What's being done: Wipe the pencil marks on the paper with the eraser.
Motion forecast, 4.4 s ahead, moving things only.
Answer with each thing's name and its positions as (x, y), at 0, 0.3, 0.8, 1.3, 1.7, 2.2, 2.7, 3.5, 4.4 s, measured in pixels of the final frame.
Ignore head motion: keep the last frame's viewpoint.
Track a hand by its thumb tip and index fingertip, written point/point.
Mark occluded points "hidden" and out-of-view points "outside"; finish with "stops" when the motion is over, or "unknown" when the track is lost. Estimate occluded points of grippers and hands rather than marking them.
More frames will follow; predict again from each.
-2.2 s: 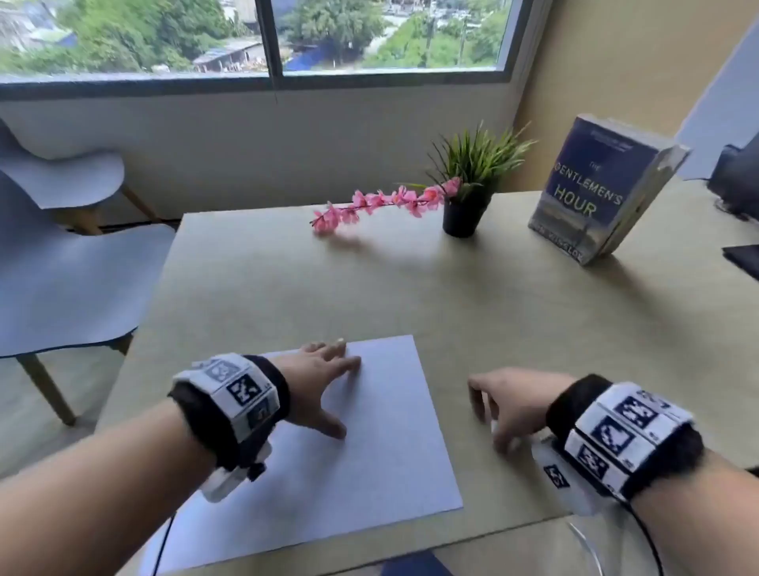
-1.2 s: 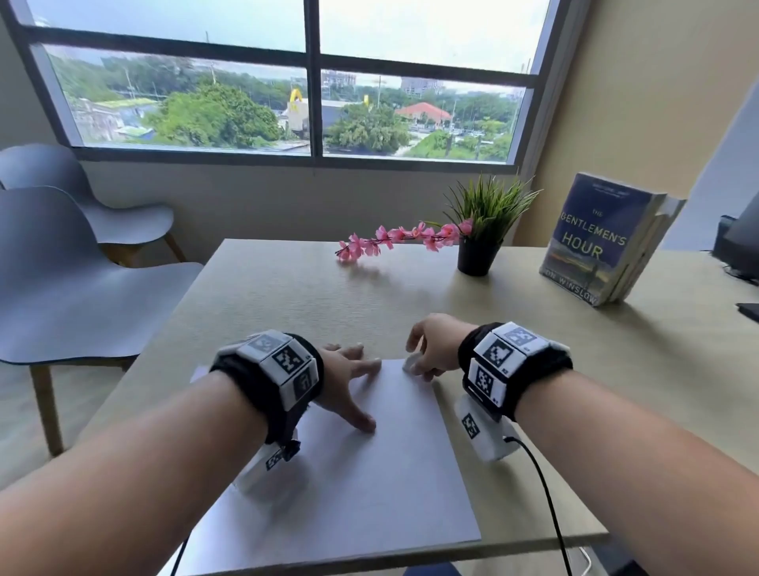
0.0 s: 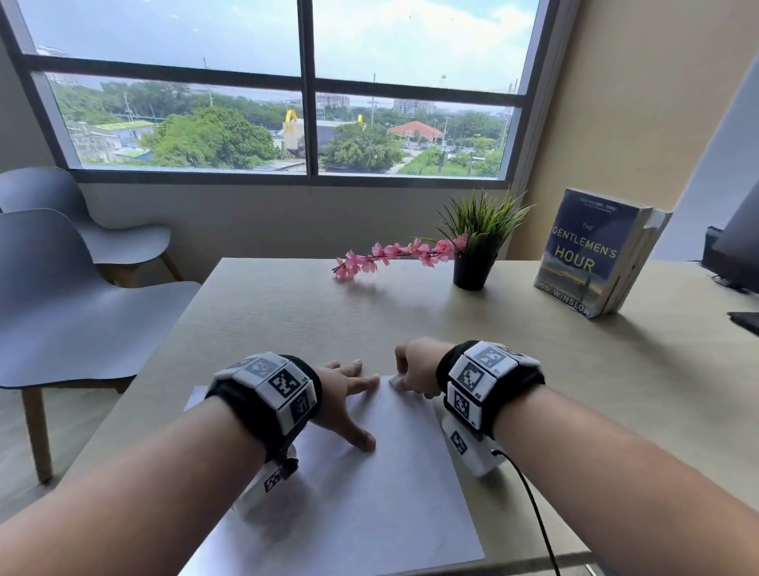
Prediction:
white sheet of paper: (328, 469) (330, 470) (329, 469) (330, 469) (331, 470) (329, 470) (329, 470) (329, 468) (317, 443)
small white eraser: (395, 384) (388, 396) (401, 387) (396, 404) (395, 410) (403, 404) (407, 400) (413, 417) (411, 399)
right hand: (393, 380)/(400, 374) (384, 394)/(393, 387) (399, 385)/(404, 376) (393, 400)/(401, 391) (394, 408)/(403, 398) (401, 403)/(407, 396) (404, 398)/(409, 389) (410, 415)/(415, 405) (409, 398)/(415, 390)

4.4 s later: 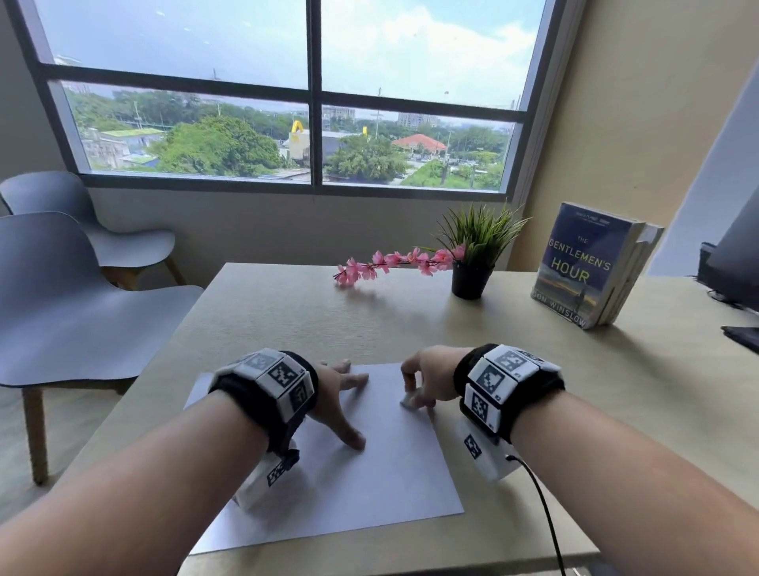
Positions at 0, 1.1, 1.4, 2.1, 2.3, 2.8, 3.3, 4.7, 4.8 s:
small white eraser: (407, 403) (390, 419) (390, 425) (402, 428) (412, 411) (412, 425) (404, 436) (415, 449) (414, 446)
right hand: (405, 402)/(411, 394) (386, 418)/(396, 408) (385, 426)/(393, 415) (399, 425)/(406, 413) (409, 412)/(416, 402) (411, 419)/(416, 412) (399, 439)/(407, 426) (414, 450)/(418, 439) (416, 448)/(418, 436)

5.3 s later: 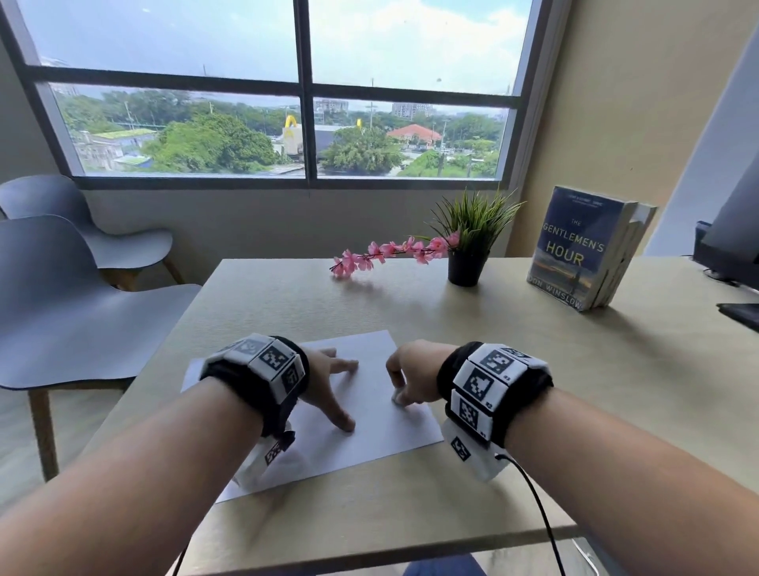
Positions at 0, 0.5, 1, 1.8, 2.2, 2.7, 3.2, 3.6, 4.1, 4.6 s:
small white eraser: (398, 399) (384, 421) (399, 401) (415, 402) (410, 411) (398, 434) (411, 414) (415, 418) (413, 440) (412, 425)
right hand: (396, 397)/(399, 389) (379, 422)/(387, 412) (392, 409)/(403, 397) (411, 403)/(417, 394) (407, 407)/(410, 398) (394, 437)/(403, 424) (405, 418)/(414, 406) (410, 422)/(417, 410) (408, 441)/(416, 429) (406, 430)/(414, 418)

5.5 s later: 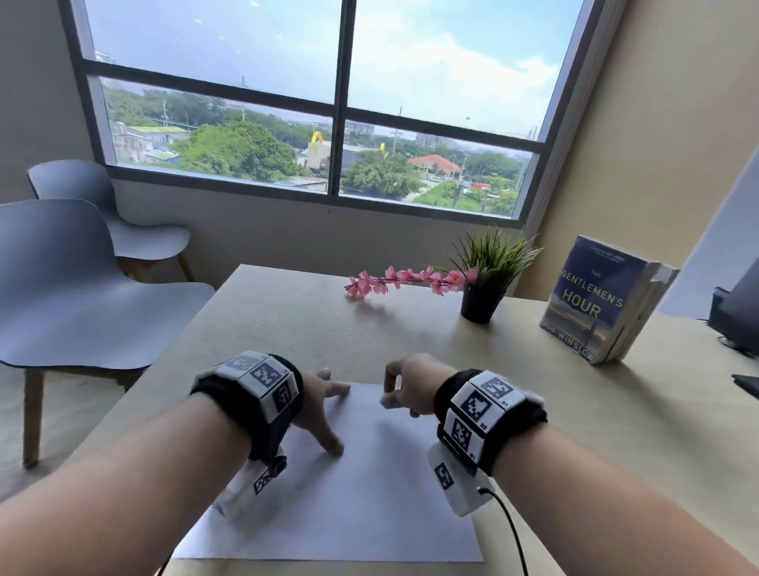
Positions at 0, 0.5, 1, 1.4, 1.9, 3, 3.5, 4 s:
small white eraser: (388, 401) (360, 405) (368, 394) (367, 396) (361, 415) (362, 422) (359, 426) (376, 414)
right hand: (382, 399)/(390, 394) (361, 398)/(371, 396) (369, 391)/(380, 389) (366, 392)/(380, 390) (359, 410)/(368, 405) (364, 413)/(373, 416) (356, 421)/(367, 416) (373, 408)/(381, 401)

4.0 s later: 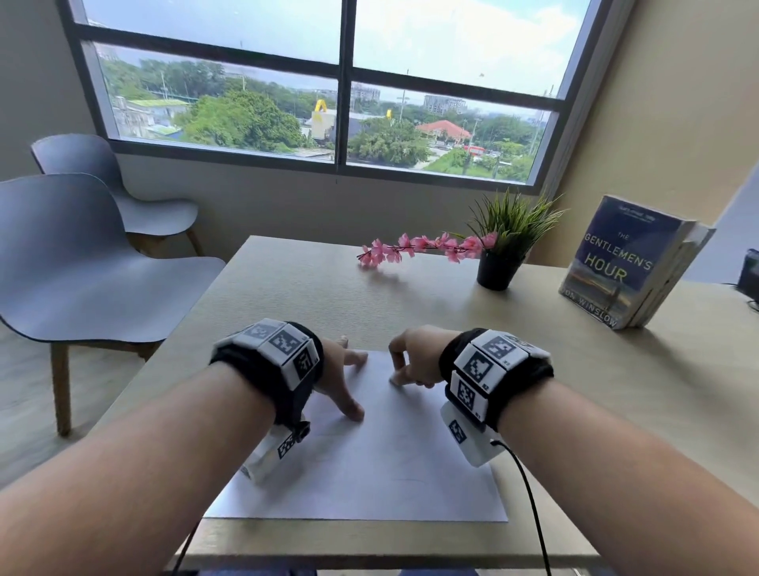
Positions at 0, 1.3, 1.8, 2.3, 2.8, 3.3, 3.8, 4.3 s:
small white eraser: (395, 381) (378, 411) (390, 397) (384, 408) (393, 412) (405, 404) (403, 391) (394, 398)
right hand: (392, 375)/(400, 368) (377, 404)/(389, 401) (385, 395)/(393, 388) (378, 405)/(385, 394) (388, 413)/(400, 404) (401, 402)/(412, 395) (399, 393)/(407, 386) (392, 394)/(403, 390)

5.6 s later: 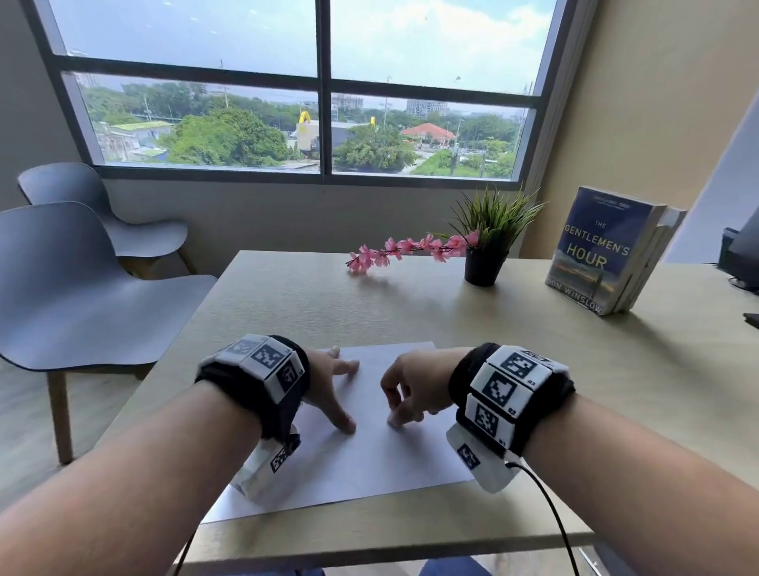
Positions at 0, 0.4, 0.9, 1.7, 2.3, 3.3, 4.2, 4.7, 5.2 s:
small white eraser: (394, 422) (401, 420) (400, 411) (395, 420) (399, 439) (401, 439) (397, 455) (412, 445) (423, 460)
right hand: (390, 417)/(401, 409) (397, 417)/(407, 409) (396, 411)/(405, 404) (390, 421)/(400, 412) (396, 438)/(408, 427) (398, 434)/(407, 424) (389, 456)/(402, 444) (406, 447)/(415, 438) (416, 464)/(429, 452)

